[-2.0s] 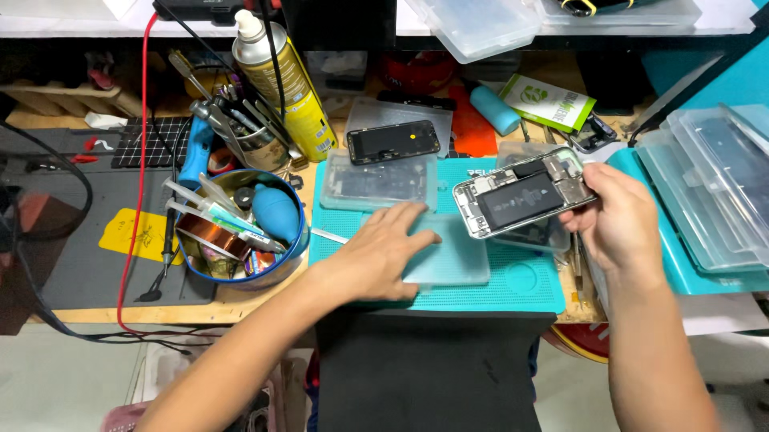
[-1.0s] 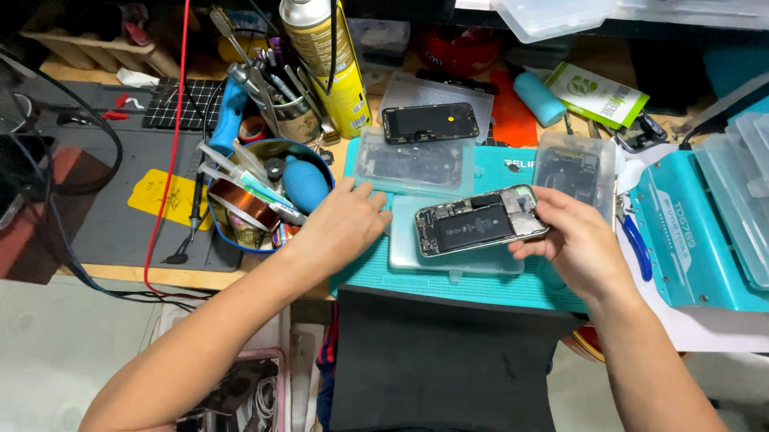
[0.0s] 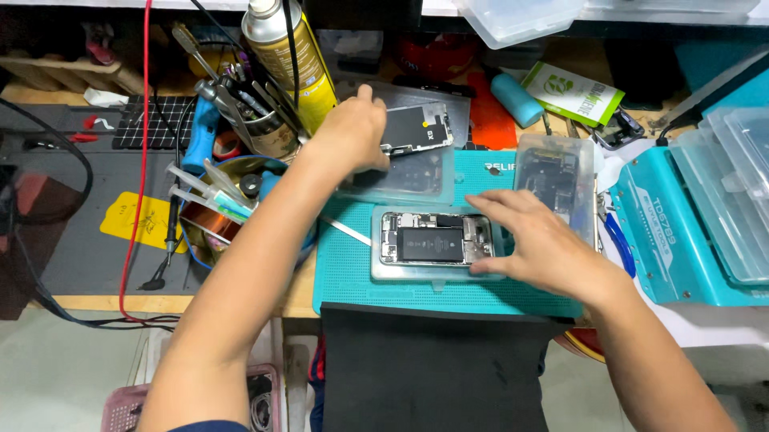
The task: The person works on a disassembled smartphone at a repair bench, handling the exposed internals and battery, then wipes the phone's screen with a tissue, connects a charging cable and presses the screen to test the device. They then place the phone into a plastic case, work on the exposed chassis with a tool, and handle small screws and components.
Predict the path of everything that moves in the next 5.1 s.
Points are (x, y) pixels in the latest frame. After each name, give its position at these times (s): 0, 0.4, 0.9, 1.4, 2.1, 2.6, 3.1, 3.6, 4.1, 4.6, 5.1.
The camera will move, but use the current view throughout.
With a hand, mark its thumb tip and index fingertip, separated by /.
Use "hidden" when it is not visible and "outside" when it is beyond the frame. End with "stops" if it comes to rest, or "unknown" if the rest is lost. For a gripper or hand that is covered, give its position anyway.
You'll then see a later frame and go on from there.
black phone screen panel: (406, 130) (449, 172) (447, 187) (439, 185) (450, 186) (458, 191) stops
left hand: (380, 162)/(373, 116) (403, 186)/(423, 130) (404, 192)/(411, 183) (399, 197)/(399, 190) (410, 199)/(409, 194) stops
right hand: (472, 269)/(471, 193) (475, 183)/(479, 136) (486, 199)/(524, 164) (471, 237)/(463, 206) (454, 237)/(440, 218) (451, 236)/(435, 216) (444, 241)/(432, 217) (443, 239)/(432, 218) (439, 240)/(428, 218) (444, 236)/(432, 216) (446, 235)/(435, 217)

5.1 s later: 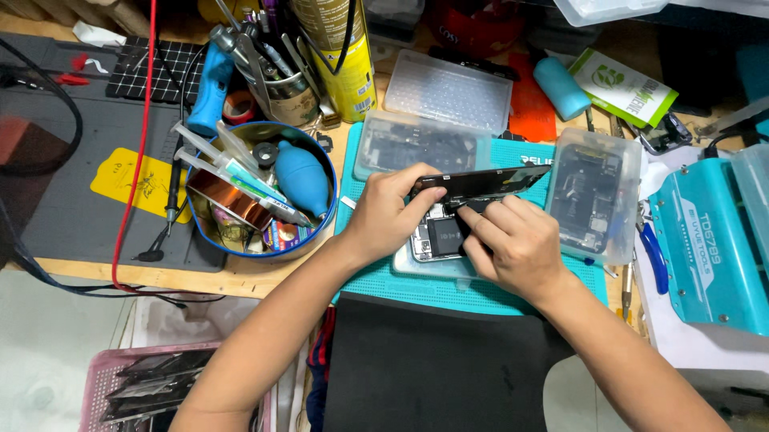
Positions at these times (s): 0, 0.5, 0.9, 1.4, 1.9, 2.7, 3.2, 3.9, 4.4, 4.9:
right hand: (471, 232)/(462, 211) (466, 233)/(457, 211) (462, 236)/(454, 211) (456, 237)/(450, 214) (471, 228)/(464, 209) (464, 232)/(461, 212) stops

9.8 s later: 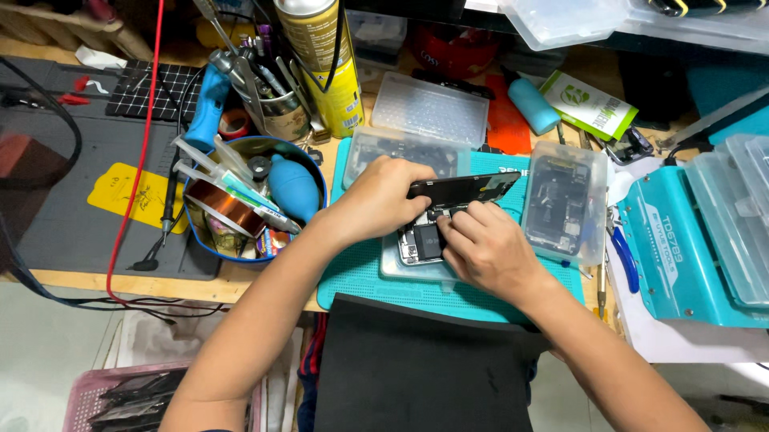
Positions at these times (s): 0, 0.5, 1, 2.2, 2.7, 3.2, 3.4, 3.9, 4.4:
smartphone body with battery: (437, 236) (440, 236) (436, 239) (462, 237) (458, 238) (455, 236) stops
black phone screen panel: (464, 191) (463, 191) (465, 193) (464, 233) (460, 233) (458, 231) stops
left hand: (428, 201)/(431, 190) (426, 203)/(429, 191) (451, 190)/(428, 201) (456, 267)/(473, 168) (451, 266)/(467, 161) (449, 265)/(469, 161) (451, 265)/(471, 163) (449, 261)/(460, 160) (448, 264)/(459, 157)
right hand: (450, 247)/(441, 222) (458, 244)/(446, 221) (452, 250)/(446, 233) (482, 266)/(476, 190) (474, 270)/(472, 182) (470, 265)/(483, 172) (472, 264)/(488, 168) (468, 260)/(488, 156) (462, 260)/(488, 147)

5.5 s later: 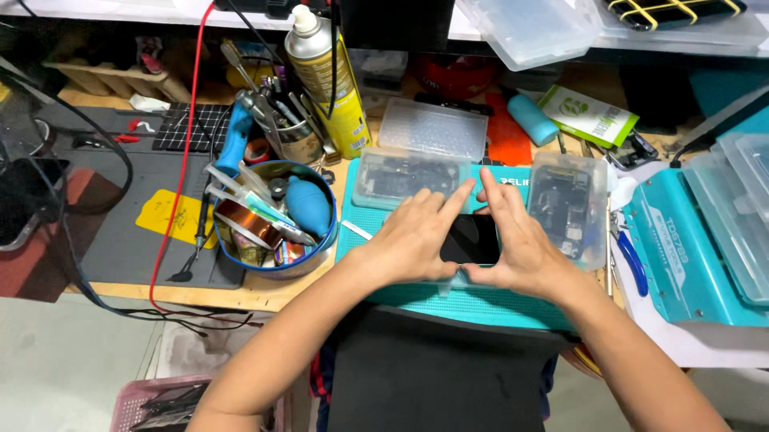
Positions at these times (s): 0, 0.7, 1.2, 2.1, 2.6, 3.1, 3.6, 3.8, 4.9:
smartphone body with battery: (460, 242) (461, 243) (466, 224) (449, 177) (452, 180) (464, 175) (437, 181) (406, 184) (291, 180)
black phone screen panel: (463, 239) (462, 239) (467, 221) (448, 177) (452, 180) (464, 175) (437, 181) (406, 184) (291, 180)
small white tissue wad: (622, 191) (622, 191) (622, 191) (622, 191) (622, 191) (625, 160) (629, 124) (630, 108) hidden
left hand: (452, 269)/(469, 177) (454, 271)/(476, 179) (457, 255)/(478, 168) (468, 199)/(417, 117) (426, 133)/(459, 142) (437, 126)/(493, 153) (406, 140)/(464, 147) (360, 145)/(430, 146) (231, 154)/(306, 140)
right hand: (467, 272)/(484, 167) (466, 273)/(492, 187) (474, 249)/(509, 194) (470, 230)/(485, 168) (468, 214)/(449, 182) (634, 160)/(629, 145) (628, 155)/(639, 150) (627, 108)/(639, 122) unknown

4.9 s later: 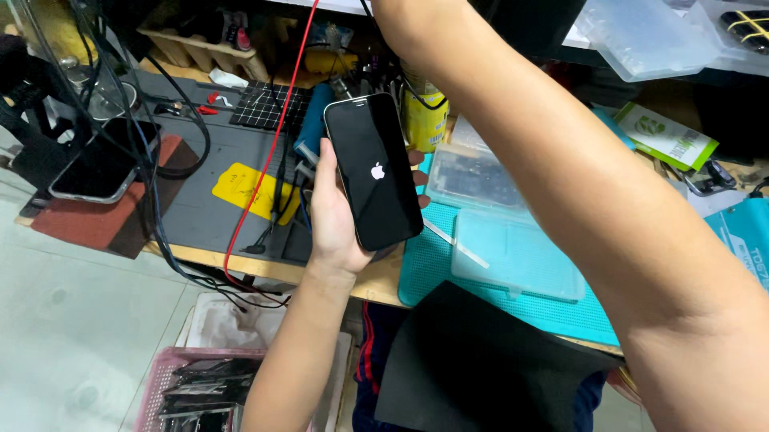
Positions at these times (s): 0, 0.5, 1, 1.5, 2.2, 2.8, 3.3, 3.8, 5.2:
smartphone body with battery: (375, 172) (395, 183) (432, 192) (486, 193) (502, 203) (531, 229) (480, 239) (474, 250) (524, 233)
black phone screen panel: (375, 172) (395, 183) (432, 192) (486, 193) (502, 203) (531, 229) (480, 239) (474, 250) (524, 233)
small white tissue wad: hidden hidden outside (488, 236) (518, 257) (585, 189) (511, 228) (505, 232) (584, 154)
left hand: (322, 140)/(396, 134) (342, 148)/(423, 146) (383, 150)/(461, 156) (447, 150)/(507, 162) (466, 160)/(536, 178) (490, 185)/(550, 196) (440, 204)/(486, 201) (436, 216)/(488, 218) (485, 196)/(541, 203)

